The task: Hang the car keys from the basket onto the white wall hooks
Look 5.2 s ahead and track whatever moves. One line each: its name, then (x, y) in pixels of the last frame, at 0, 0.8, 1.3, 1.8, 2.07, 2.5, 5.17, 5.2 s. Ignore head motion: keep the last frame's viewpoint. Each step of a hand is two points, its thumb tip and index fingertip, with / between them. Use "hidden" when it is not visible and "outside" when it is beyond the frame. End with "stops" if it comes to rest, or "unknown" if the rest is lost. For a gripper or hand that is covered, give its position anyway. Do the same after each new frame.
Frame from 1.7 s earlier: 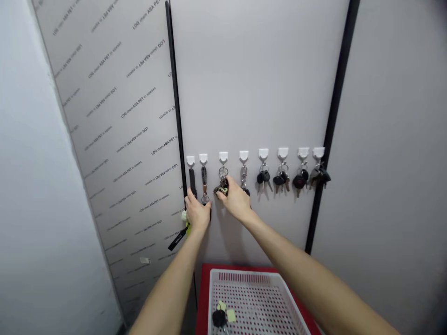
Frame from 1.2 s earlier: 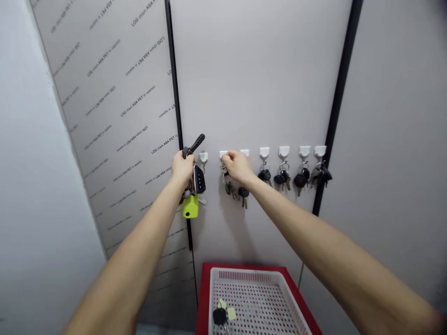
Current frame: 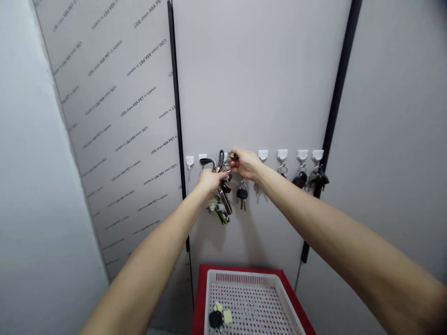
keychain with neon green fob: (217, 210) (205, 191) (239, 290) stops
black car fob with leather strap: (225, 197) (216, 173) (245, 277) (242, 302) (243, 298) stops
keys with brass charm: (230, 167) (225, 167) (254, 270) (265, 302) stops
black keys with metal clip: (242, 192) (242, 192) (243, 189) (244, 238) (269, 296) stops
small bunch of black keys: (260, 190) (260, 190) (260, 190) (260, 190) (260, 190) (273, 166) hidden hidden
ring of black-headed keys: (282, 171) (282, 171) (282, 171) (282, 171) (282, 171) (308, 164) hidden hidden
bunch of black car keys: (318, 178) (318, 178) (318, 178) (318, 178) (318, 178) (318, 178) (323, 166) (322, 166)
left hand: (230, 175)/(223, 175) (226, 150)/(219, 149) (250, 248)/(249, 255) (240, 326)/(242, 300) (264, 244)/(259, 230) (273, 172)/(268, 171) unknown
right hand: (230, 152)/(229, 153) (228, 176)/(220, 170) (245, 181)/(245, 186) (249, 228)/(249, 233) (274, 204)/(270, 197) (297, 170)/(296, 164) (323, 162)/(328, 160) (323, 162)/(328, 161)

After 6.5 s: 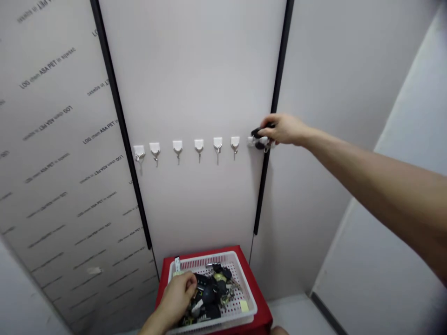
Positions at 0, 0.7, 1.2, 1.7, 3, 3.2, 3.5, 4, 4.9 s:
left hand: (194, 284)/(197, 290) (195, 291)/(199, 295) (196, 291)/(199, 295) (198, 294)/(200, 298) (187, 217)/(189, 237) (184, 174)/(194, 201) (184, 186)/(190, 215) (185, 216)/(187, 240) (183, 290)/(185, 280)
right hand: (258, 138)/(259, 135) (269, 140)/(271, 137) (272, 134)/(273, 129) (271, 130)/(273, 126) (216, 207)/(217, 231) (222, 179)/(219, 208) (217, 186)/(217, 216) (196, 212)/(198, 234) (193, 298)/(195, 281)

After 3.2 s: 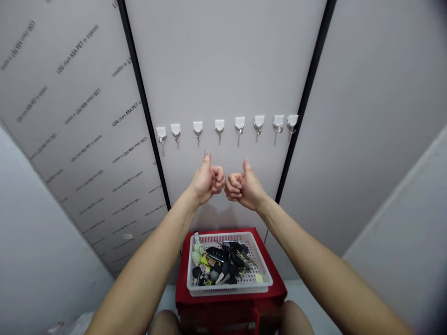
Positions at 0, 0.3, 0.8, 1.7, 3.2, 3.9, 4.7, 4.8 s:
keychain with neon green fob: (200, 258) (200, 258) (200, 258) (200, 258) (200, 258) (200, 258) (212, 239) (213, 236)
black car fob with leather strap: (215, 253) (215, 253) (215, 253) (216, 256) (171, 187) (171, 184) stops
left hand: (207, 154)/(217, 180) (206, 166)/(213, 193) (206, 195)/(209, 217) (203, 260)/(205, 252) (166, 149)/(162, 154) (164, 161)/(160, 159) (201, 248)/(203, 237) (206, 248)/(201, 229)
right hand: (245, 160)/(241, 188) (239, 166)/(240, 195) (216, 192)/(219, 212) (213, 267)/(214, 253) (160, 161)/(160, 166) (170, 173)/(170, 172) (213, 245)/(213, 242) (212, 238)/(212, 234)

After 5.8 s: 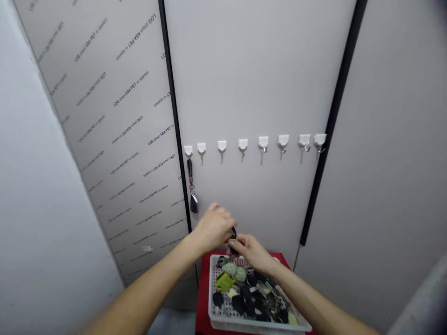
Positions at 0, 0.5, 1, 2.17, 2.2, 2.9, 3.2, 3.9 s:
keychain with neon green fob: (228, 274) (216, 230) (214, 213) (213, 217) (212, 215) (205, 210) stops
small bunch of black keys: hidden hidden hidden hidden hidden (249, 287) (236, 256) (235, 196)
left hand: (230, 233)/(234, 229) (214, 188)/(215, 186) (207, 166)/(208, 173) (208, 176)/(208, 179) (208, 179)/(207, 180) (241, 292)/(244, 286) (239, 254)/(235, 248) (224, 209)/(231, 195)
right hand: (227, 241)/(226, 247) (211, 196)/(209, 202) (206, 181)/(204, 185) (207, 193)/(207, 188) (208, 196)/(208, 190) (264, 293)/(256, 283) (243, 272)/(230, 256) (235, 189)/(233, 195)

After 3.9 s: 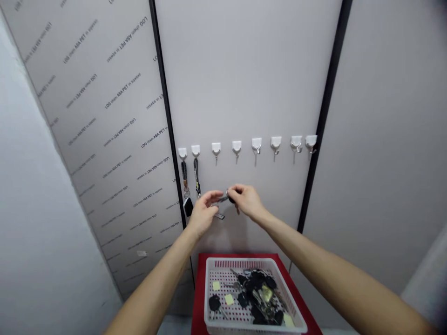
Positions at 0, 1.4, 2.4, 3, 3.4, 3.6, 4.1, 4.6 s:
black keys with metal clip: hidden (248, 286) (239, 178) (237, 181) stops
small bunch of black keys: (230, 197) (217, 172) stops
ring of black-headed keys: hidden hidden hidden hidden (241, 291) (244, 292) (243, 253) (263, 160)
left hand: (218, 211)/(225, 197) (239, 288)/(242, 281) (242, 179)/(240, 175) (234, 242)/(233, 234) (235, 295)/(237, 282) (232, 291)/(233, 293) (244, 239)/(242, 240) (260, 167)/(263, 156)
right hand: (228, 191)/(227, 197) (258, 283)/(256, 280) (235, 162)/(239, 166) (248, 227)/(245, 221) (251, 290)/(248, 289) (260, 287)/(250, 284) (245, 244)/(244, 250) (265, 145)/(262, 154)

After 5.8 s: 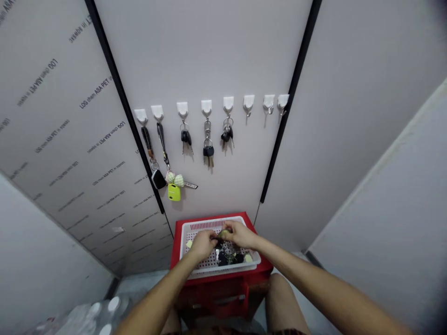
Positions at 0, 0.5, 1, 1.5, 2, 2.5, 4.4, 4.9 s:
keys with brass charm: (223, 234) (226, 210) (224, 215) (250, 135) (247, 140) stops
bunch of black car keys: (216, 236) (216, 236) (216, 236) (216, 236) (216, 236) (211, 237) (284, 115) (286, 108)
left hand: (215, 242)/(218, 240) (225, 226)/(228, 219) (230, 199)/(230, 207) (246, 133)/(250, 123) (236, 170)/(241, 162) (203, 243)/(206, 233) (244, 167)/(247, 154) (253, 182)/(254, 169)
right hand: (222, 237)/(223, 236) (227, 197)/(229, 199) (232, 203)/(230, 203) (259, 112)/(257, 118) (260, 133)/(258, 130) (215, 242)/(212, 233) (280, 110)/(273, 113) (273, 117)/(270, 115)

